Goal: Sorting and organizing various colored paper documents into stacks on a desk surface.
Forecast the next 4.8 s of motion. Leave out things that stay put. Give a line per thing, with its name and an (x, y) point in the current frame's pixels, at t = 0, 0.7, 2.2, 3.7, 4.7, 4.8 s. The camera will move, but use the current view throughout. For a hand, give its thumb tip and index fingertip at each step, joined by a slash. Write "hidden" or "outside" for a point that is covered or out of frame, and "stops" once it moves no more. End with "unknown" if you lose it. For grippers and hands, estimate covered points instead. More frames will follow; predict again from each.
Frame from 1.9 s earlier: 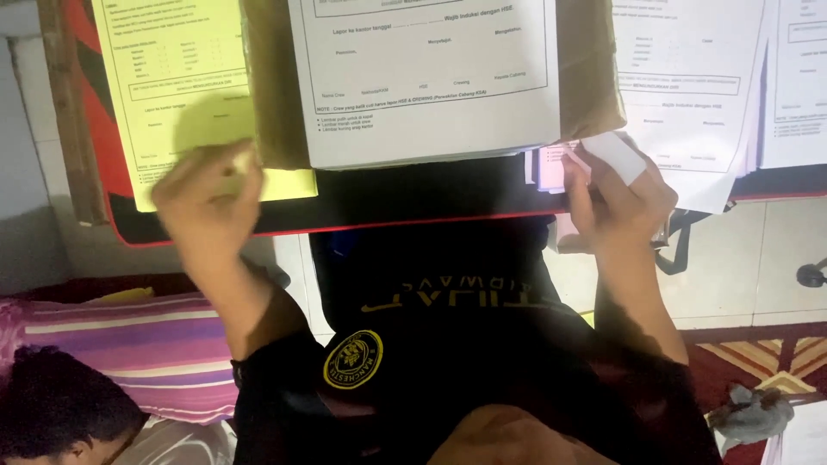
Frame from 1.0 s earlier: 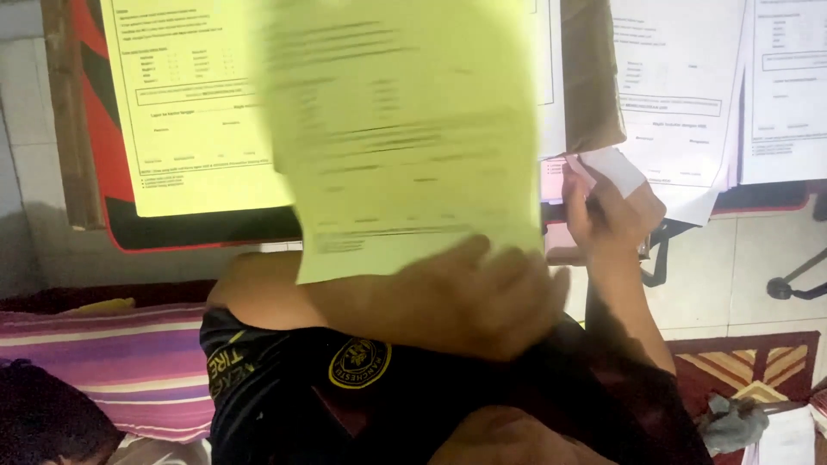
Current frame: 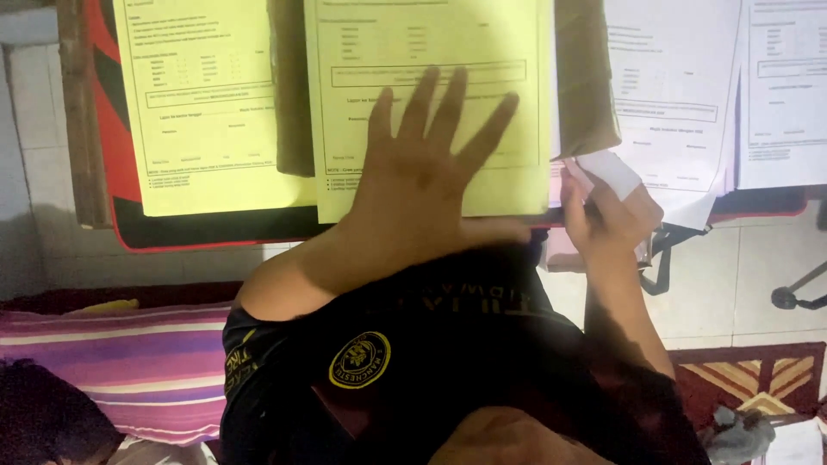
white and pink printed forms: (672, 97) (670, 81) (453, 99) (433, 83) (433, 59) (433, 59)
left hand: (526, 245)/(512, 107) (327, 208)/(224, 78) (401, 208)/(310, 113) (401, 217)/(314, 116) (383, 174)/(325, 112) (391, 179)/(324, 111)
right hand: (580, 173)/(582, 164) (599, 173)/(590, 159) (448, 241)/(430, 205) (502, 220)/(513, 77) (516, 162)/(534, 70) (517, 164)/(561, 61)

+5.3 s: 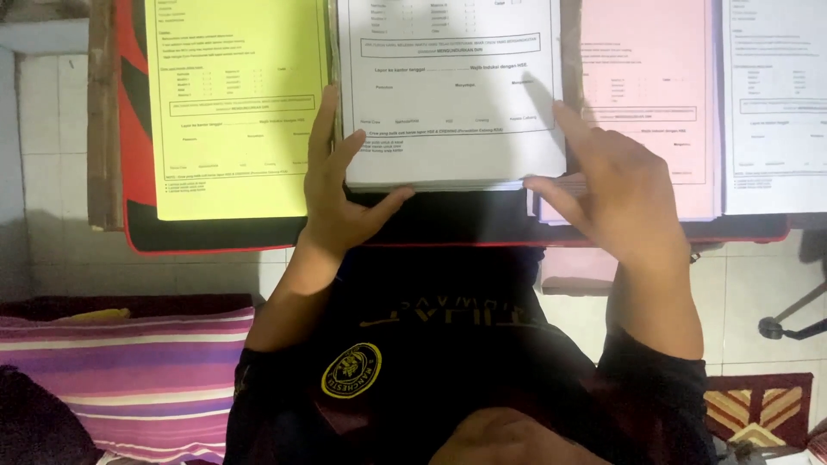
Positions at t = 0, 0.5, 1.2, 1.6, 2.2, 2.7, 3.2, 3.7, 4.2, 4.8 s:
left hand: (411, 184)/(362, 135) (407, 178)/(363, 137) (310, 184)/(287, 140) (310, 177)/(304, 160) (331, 206)/(305, 191) (332, 206)/(305, 185) (318, 196)/(281, 192) (318, 192)/(290, 190) (314, 191)/(291, 192) (317, 193)/(277, 191)
right hand: (522, 181)/(539, 95) (529, 183)/(544, 99) (759, 155)/(783, 124) (735, 150)/(761, 125) (748, 145)/(735, 172) (736, 133)/(744, 179) (738, 130)/(736, 180) (741, 145)/(744, 179) (742, 154)/(757, 179) (730, 148)/(730, 199)

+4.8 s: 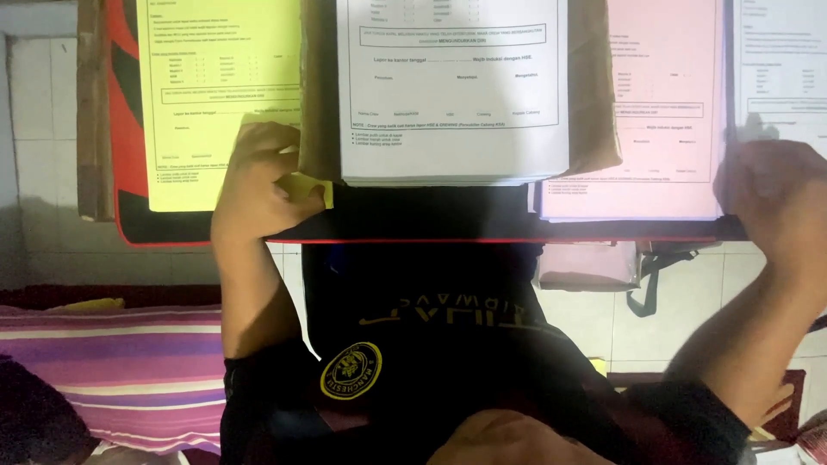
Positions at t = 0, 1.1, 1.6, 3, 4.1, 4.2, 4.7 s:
white printed form: (780, 78) (780, 78) (780, 78) (780, 78) (780, 78) (780, 78) outside
left hand: (315, 186)/(274, 184) (318, 186)/(282, 184) (321, 189)/(279, 186) (321, 178)/(295, 178) stops
right hand: (738, 145)/(736, 197) (746, 212)/(744, 183) (764, 204)/(740, 187) (753, 208)/(735, 197) (756, 208)/(733, 197) (764, 208)/(734, 198) (763, 215)/(740, 206)

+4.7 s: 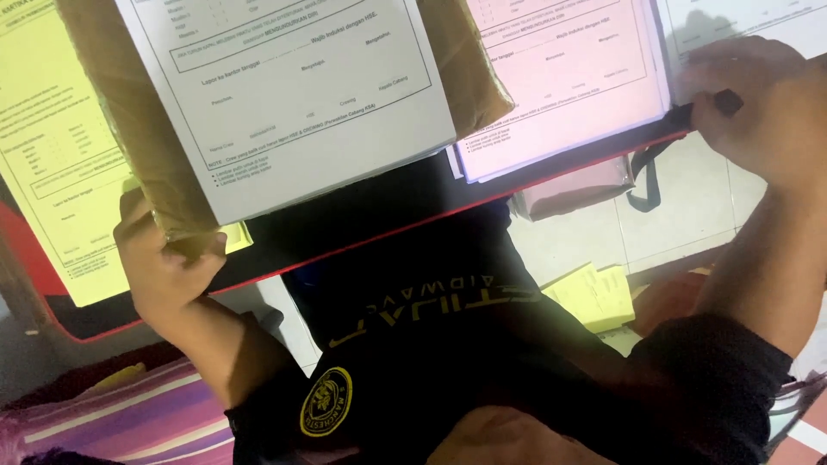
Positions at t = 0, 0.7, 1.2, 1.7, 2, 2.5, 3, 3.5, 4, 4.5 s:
white printed form: (739, 22) (728, 18) (600, 67) (588, 71) stops
pink printed form: (569, 71) (569, 71) (569, 71) (569, 71) (569, 71) (569, 71) (569, 71) (569, 71) (569, 71) (484, 153)
left hand: (220, 230)/(200, 229) (218, 228)/(195, 233) (417, 274)/(422, 255) (454, 225)/(457, 181) (454, 224)/(456, 179) (458, 227)/(457, 179) (456, 228)/(456, 180) (457, 224)/(456, 176) (457, 226)/(456, 176) (463, 232)/(468, 174)
right hand: (715, 89)/(687, 87) (732, 76)/(715, 71) (545, 139)/(533, 152) (507, 146)/(496, 148) (502, 146)/(502, 151) (482, 168)/(490, 147) (483, 167)/(490, 150) (469, 189)/(487, 146) (480, 166)/(488, 169) (490, 159)/(494, 164)

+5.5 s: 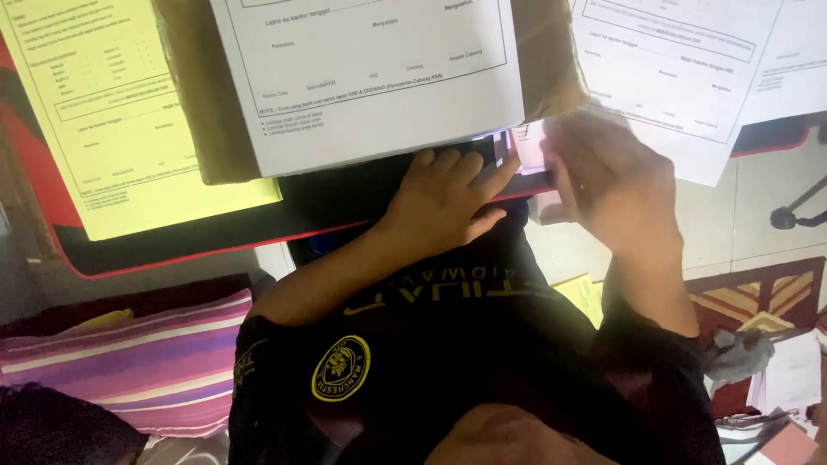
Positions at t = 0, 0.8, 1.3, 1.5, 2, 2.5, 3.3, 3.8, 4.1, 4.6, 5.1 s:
white printed form: (672, 67) (660, 72) (659, 67) (660, 68) (660, 67) (644, 52) (632, 61) (637, 64) (639, 64) stops
yellow printed form: (111, 111) (111, 111) (111, 111) (111, 111) (111, 111) (111, 111) (111, 111) (111, 111) (111, 111) (111, 111) (111, 141)
left hand: (497, 213)/(513, 155) (496, 214)/(518, 155) (496, 215)/(518, 155) (497, 214)/(521, 153) (499, 209)/(525, 148) (455, 272)/(475, 236) (273, 190)/(256, 195) (246, 189)/(253, 205) (253, 193)/(233, 211) (252, 188)/(236, 202) (247, 189)/(255, 200)
right hand: (551, 151)/(553, 142) (555, 165)/(554, 163) (521, 167)/(531, 149) (527, 154)/(535, 144) (526, 153)/(528, 150) (523, 140)/(521, 141) (523, 138)/(520, 135) stops

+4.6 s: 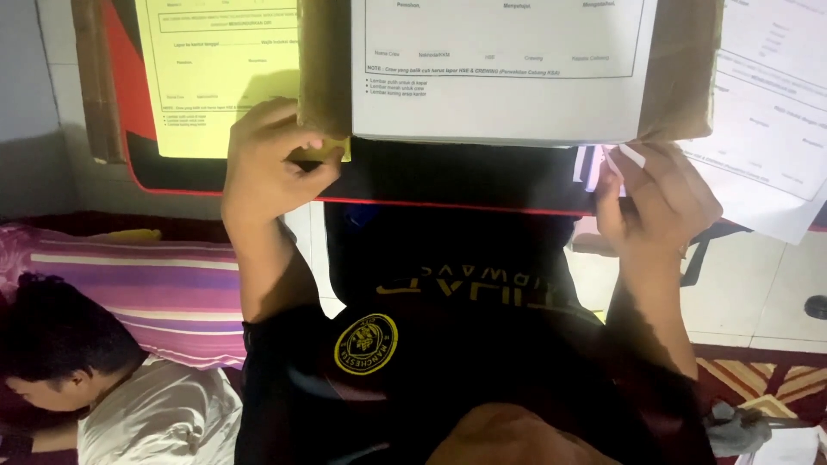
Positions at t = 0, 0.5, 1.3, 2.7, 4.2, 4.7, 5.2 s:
white printed form: (770, 114) (772, 113) (774, 113) (794, 101) (822, 76) outside (563, 62)
yellow printed form: (225, 67) (225, 67) (226, 67) (298, 56) (485, 55) (493, 55) (493, 55)
pink printed form: (614, 165) (614, 165) (616, 165) (617, 164) (624, 167) (763, 77) (420, 153)
left hand: (326, 145)/(310, 155) (324, 145)/(330, 157) (329, 141)/(325, 156) (400, 146)/(379, 204) (443, 176)/(398, 130) (409, 176)/(348, 81) (389, 209)/(353, 88)
right hand: (617, 161)/(611, 156) (618, 159)/(612, 154) (619, 160)/(612, 155) (624, 164)/(615, 154) (629, 163)/(623, 156) (791, 127)/(747, 142) (437, 170)/(430, 160)

